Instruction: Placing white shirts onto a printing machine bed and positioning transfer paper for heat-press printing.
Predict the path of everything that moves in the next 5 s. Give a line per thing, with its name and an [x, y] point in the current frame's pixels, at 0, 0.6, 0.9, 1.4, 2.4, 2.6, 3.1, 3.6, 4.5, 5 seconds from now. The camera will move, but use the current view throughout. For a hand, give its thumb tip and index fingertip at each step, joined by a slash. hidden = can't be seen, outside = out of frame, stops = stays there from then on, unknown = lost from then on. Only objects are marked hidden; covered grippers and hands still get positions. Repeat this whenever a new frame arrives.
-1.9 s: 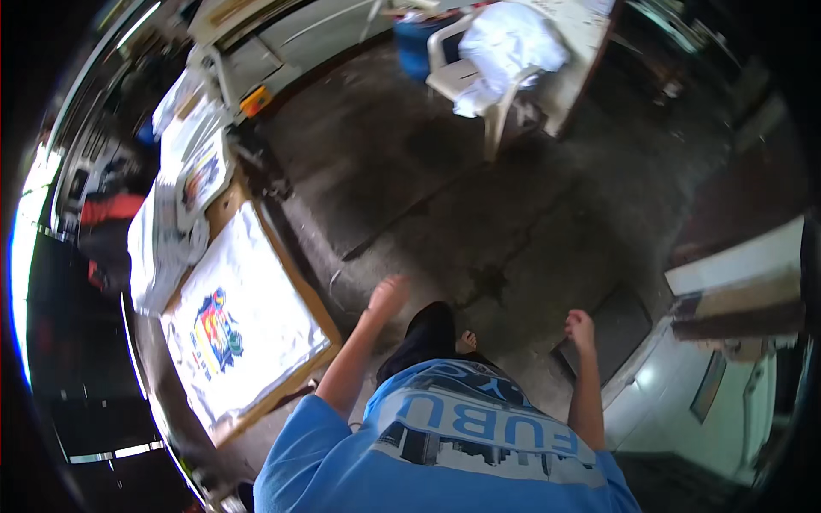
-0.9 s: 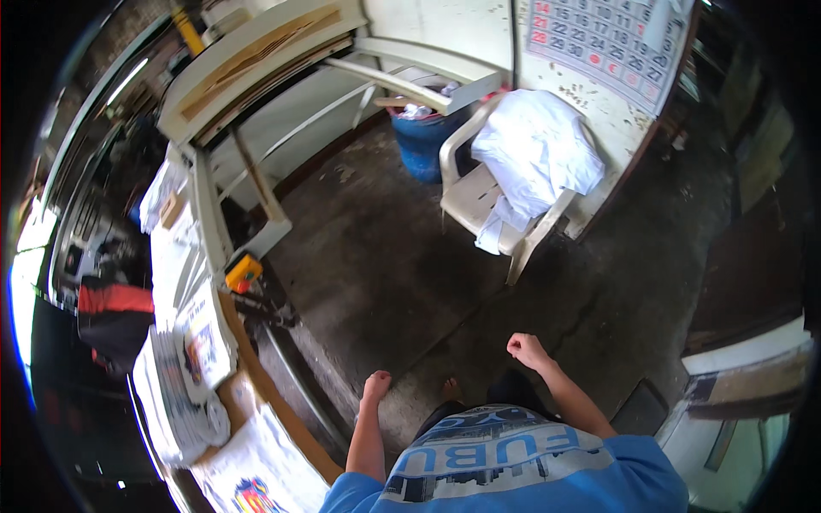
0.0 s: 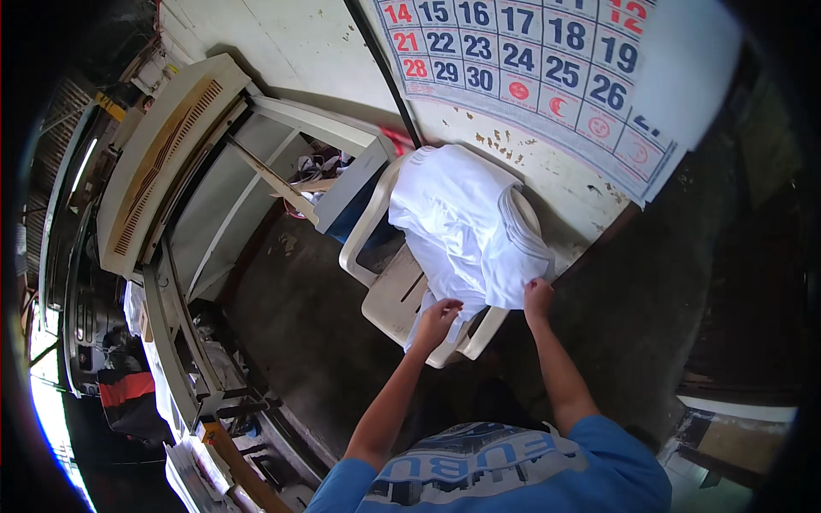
plain white shirt: [468, 231] [465, 223] [467, 222] [471, 238] [480, 274] [491, 279] [446, 268] stops
left hand: [457, 310]/[459, 304] [506, 238]/[496, 236] [494, 231]/[491, 235] [449, 188]/[456, 194] [559, 339]/[553, 311] [521, 361]/[519, 348] [405, 395]/[410, 383] [284, 488]/[283, 482] [174, 396]/[176, 398] [180, 384]/[181, 385]
right hand: [527, 281]/[532, 284] [525, 288]/[526, 290] [490, 298]/[490, 296] [514, 249]/[509, 254] [552, 194]/[545, 191] [568, 230]/[570, 226] [440, 344]/[431, 336] [310, 437]/[309, 435] [238, 380]/[240, 378] [242, 359]/[243, 357]

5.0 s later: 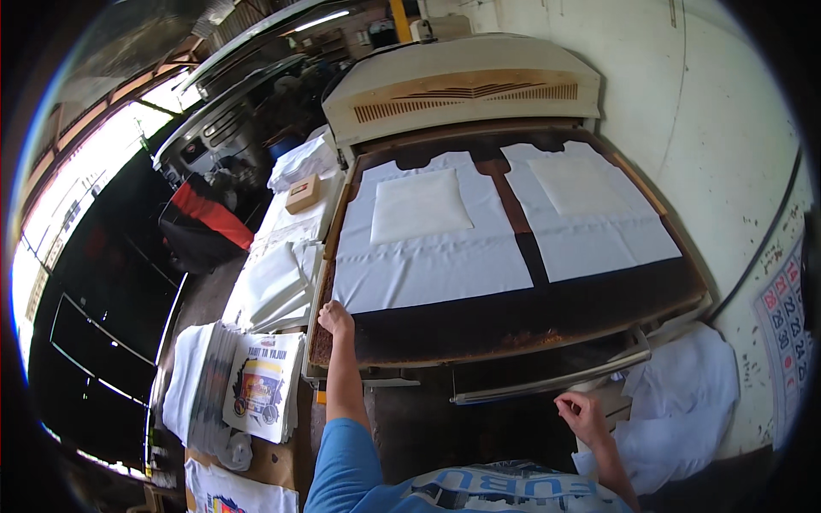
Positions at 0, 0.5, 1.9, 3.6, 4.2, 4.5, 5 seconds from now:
white printed shirt: [430, 235] [424, 274] [359, 297] stops
white printed shirt: [588, 208] [588, 208] [564, 267] [546, 284] stops
transfer paper sheet: [418, 205] [418, 205] [384, 281] [347, 353] [338, 365] [341, 371] [336, 389]
transfer paper sheet: [576, 185] [576, 185] [576, 185] [418, 321] [376, 364] [388, 364] [373, 378]
left hand: [337, 307]/[336, 308] [329, 352]/[326, 349] [337, 322]/[345, 324] [359, 404]/[363, 403] [363, 427]/[375, 428] [376, 431]/[386, 435] [369, 441]/[384, 441]
right hand: [561, 404]/[560, 402] [499, 405]/[500, 403] [551, 344]/[557, 346] [383, 386]/[385, 382] [367, 442]/[369, 437] [417, 426]/[416, 433] [400, 391]/[399, 385]

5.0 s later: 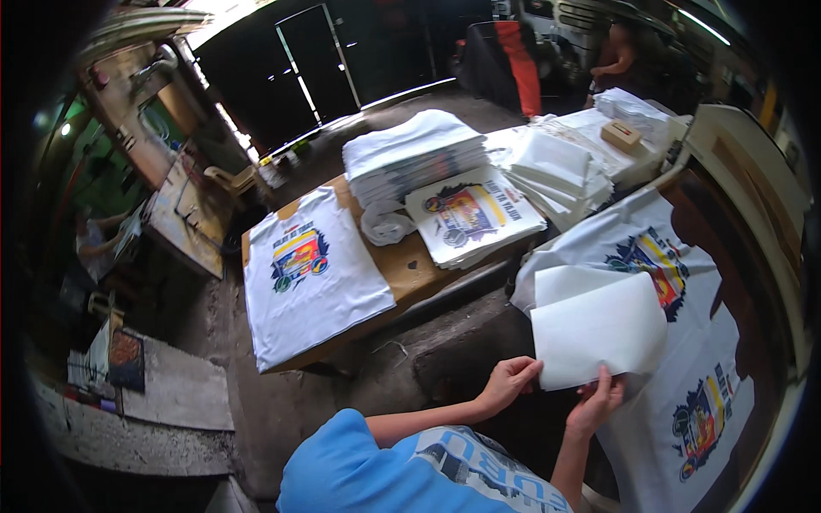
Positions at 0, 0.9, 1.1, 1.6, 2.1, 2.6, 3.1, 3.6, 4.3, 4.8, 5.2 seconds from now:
white printed shirt: [686, 423] [686, 423] [686, 423] [686, 423] [686, 423] [686, 423] [686, 423] [686, 423] [686, 423] [675, 426] [675, 437]
transfer paper sheet: [584, 308] [442, 175] [478, 156] [556, 73] [551, 156] stops
transfer paper sheet: [598, 331] [457, 173] [486, 154] [558, 74] [551, 157] stops
left hand: [539, 362]/[542, 374] [392, 267]/[381, 262] [419, 272]/[388, 260] [422, 287]/[396, 292] [412, 289]/[392, 302] [420, 281]/[411, 301] [420, 271]/[385, 261] [412, 281]/[406, 267] [582, 422]/[583, 418] [595, 429]/[594, 431] [601, 422]/[594, 425]
right hand: [610, 365]/[612, 360] [529, 148]/[528, 147] [537, 133]/[537, 133] [577, 105]/[581, 104] [547, 196]/[549, 197] [542, 198]/[536, 202] [451, 220]/[449, 219] [469, 367]/[468, 365] [605, 511]/[598, 497] outside outside

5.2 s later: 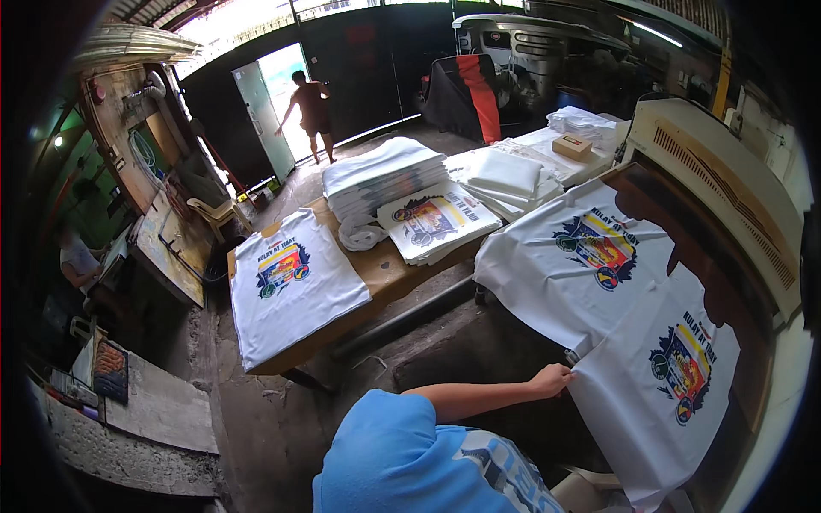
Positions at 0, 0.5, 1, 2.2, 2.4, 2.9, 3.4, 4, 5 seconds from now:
white printed shirt: [575, 265] [575, 265] [575, 265] [578, 275] [573, 276] [488, 357] [341, 363] [257, 340] [246, 211]
white printed shirt: [661, 385] [668, 364] [659, 200] [577, 268] [571, 269] [486, 351] [331, 361] [248, 338] [244, 209]
left hand: [577, 373]/[572, 381] [604, 296]/[602, 311] [533, 128]/[540, 131] [479, 270]/[478, 273] [470, 264]/[469, 262] [370, 408]/[367, 411] [226, 351]/[229, 349] [154, 370]/[157, 368] [166, 261]/[168, 259]
right hand: [684, 494]/[684, 486] [741, 460]/[736, 456] [728, 350]/[717, 347] [624, 394]/[627, 392] [618, 405]/[625, 408] [534, 454]/[536, 450] [477, 282]/[475, 281] [383, 223]/[379, 224] [314, 164]/[316, 166]

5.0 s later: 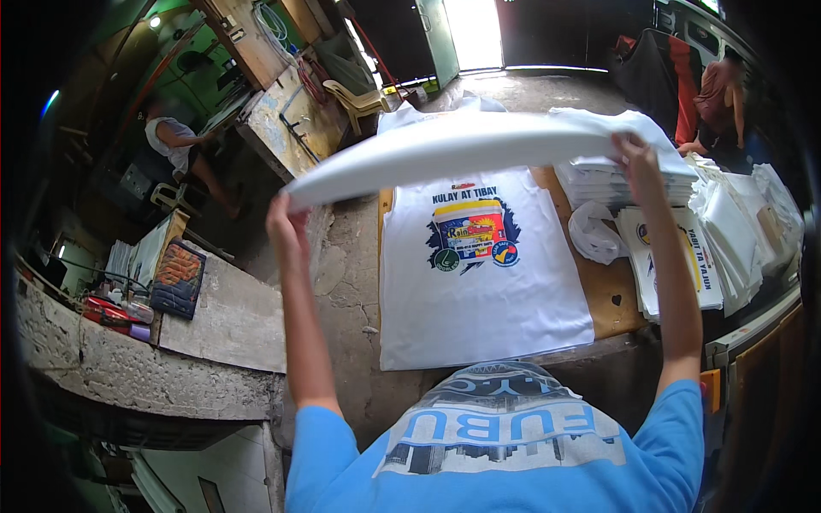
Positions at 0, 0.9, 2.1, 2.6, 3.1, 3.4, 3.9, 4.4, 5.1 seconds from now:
white printed shirt: [462, 147] [475, 264] [488, 307] stops
white printed shirt: [462, 145] [475, 260] [488, 307] stops
left hand: [282, 195]/[288, 190] [378, 356]/[381, 360] [504, 408]/[502, 403] [559, 488]/[551, 480] outside outside outside outside unknown
right hand: [616, 136]/[613, 136] [588, 334]/[590, 340] [508, 484]/[506, 487] outside outside outside unknown

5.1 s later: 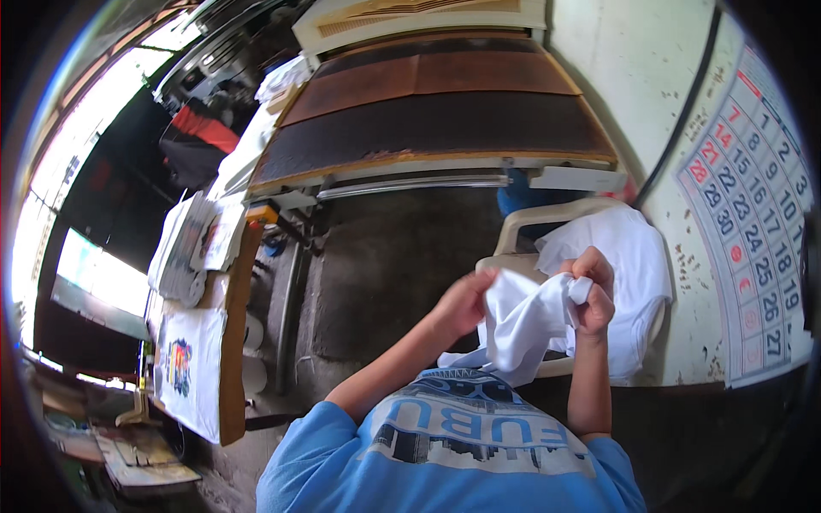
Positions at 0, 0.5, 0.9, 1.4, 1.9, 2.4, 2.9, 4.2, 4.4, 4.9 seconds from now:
plain white shirt: [523, 321] [468, 326] [417, 341] [368, 326] [336, 326] [258, 285] [250, 317] [325, 155] [359, 169] [369, 169]
plain white shirt: [532, 323] [479, 336] [434, 345] [382, 330] [356, 329] [480, 267] [593, 319] [487, 113] stops
left hand: [497, 276]/[507, 281] [440, 275]/[450, 278] [403, 294]/[403, 305] [310, 286]/[315, 293] [266, 292]/[274, 299] [187, 317]/[188, 303] [164, 297]/[169, 285] [233, 87]/[236, 84] [284, 170]/[286, 167] [338, 213]/[345, 216]
right hand: [578, 286]/[582, 286] [496, 275]/[483, 294] [401, 301]/[408, 309] [328, 285]/[332, 297] [309, 279]/[312, 291] [554, 255]/[544, 245] [705, 222]/[698, 210] [365, 98]/[358, 109] [396, 162]/[397, 163] [397, 189]/[417, 179]

